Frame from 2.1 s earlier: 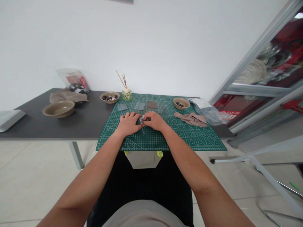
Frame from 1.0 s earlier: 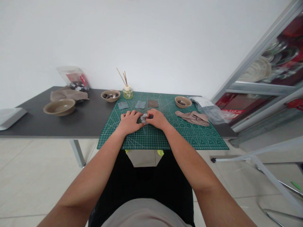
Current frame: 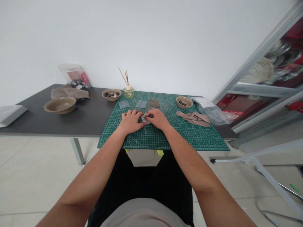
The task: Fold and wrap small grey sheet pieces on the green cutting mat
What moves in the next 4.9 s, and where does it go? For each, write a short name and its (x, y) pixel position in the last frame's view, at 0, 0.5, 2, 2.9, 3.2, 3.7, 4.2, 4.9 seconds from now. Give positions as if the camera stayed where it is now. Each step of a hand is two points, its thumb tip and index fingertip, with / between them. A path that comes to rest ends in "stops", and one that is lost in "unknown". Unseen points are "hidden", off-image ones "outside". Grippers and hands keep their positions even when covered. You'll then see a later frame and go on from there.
small grey sheet: (144, 119) (144, 118) (145, 116) (145, 113) (146, 113) (147, 113) (146, 112) (142, 113)
small dark pebble: (151, 116) (150, 116) (134, 114) (137, 113) (140, 112) (140, 114) (140, 113) hidden
left hand: (146, 123)/(144, 115) (146, 123)/(144, 115) (138, 115)/(137, 114) (139, 115)/(139, 114) (141, 115)/(140, 113) (141, 117)/(140, 116) stops
right hand: (146, 118)/(148, 119) (146, 118)/(148, 119) (141, 122)/(146, 114) (149, 116)/(147, 110) (148, 115)/(148, 115) (148, 114)/(147, 114) (148, 115)/(144, 112) (146, 118)/(137, 113)

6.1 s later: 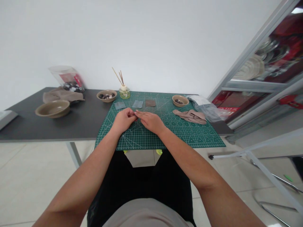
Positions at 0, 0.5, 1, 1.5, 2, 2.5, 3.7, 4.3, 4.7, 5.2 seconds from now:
left hand: (136, 118)/(134, 118) (137, 116)/(135, 116) (137, 116)/(134, 116) (137, 118)/(134, 115) (135, 116)/(134, 116) (136, 115)/(132, 116) (136, 115)/(135, 114) (136, 115)/(134, 114) (136, 114)/(133, 113) (139, 115)/(137, 110)
right hand: (141, 119)/(132, 113) (142, 118)/(134, 112) (143, 117)/(135, 111) (141, 119)/(134, 112) (141, 118)/(133, 112) (142, 118)/(133, 111) (142, 118)/(132, 111) (141, 118)/(132, 112) (143, 117)/(133, 112) (144, 114)/(139, 111)

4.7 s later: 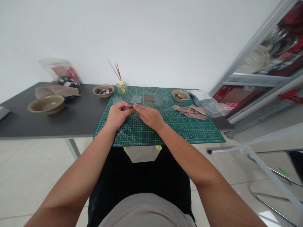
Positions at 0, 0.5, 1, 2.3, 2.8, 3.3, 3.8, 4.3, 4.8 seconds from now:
small grey sheet: (135, 106) (139, 106) (139, 108) (141, 110) stops
left hand: (134, 110)/(131, 109) (137, 111)/(135, 105) (139, 112)/(137, 108) (138, 114)/(136, 110) stops
right hand: (141, 113)/(131, 107) (142, 110)/(137, 106) (141, 110)/(137, 108) (138, 113)/(139, 113) stops

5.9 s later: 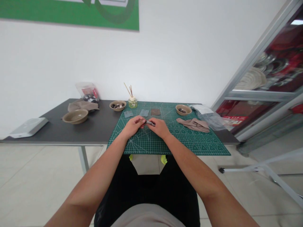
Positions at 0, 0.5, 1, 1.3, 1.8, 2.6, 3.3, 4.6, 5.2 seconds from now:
right hand: (147, 125)/(147, 125) (147, 124)/(147, 125) (147, 125)/(148, 127) (146, 125)/(149, 128) (146, 126)/(148, 128) (146, 126)/(150, 128) (150, 121)/(150, 122) (148, 126)/(142, 119) (147, 126)/(142, 119)

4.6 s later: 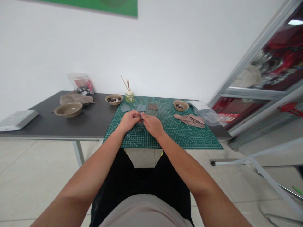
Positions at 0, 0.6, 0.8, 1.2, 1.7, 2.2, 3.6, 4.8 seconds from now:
right hand: (145, 121)/(139, 114) (144, 121)/(139, 114) (145, 121)/(139, 114) (145, 121)/(140, 114) (144, 121)/(140, 114) (144, 121)/(140, 114) (146, 117)/(143, 115) (144, 118)/(145, 118)

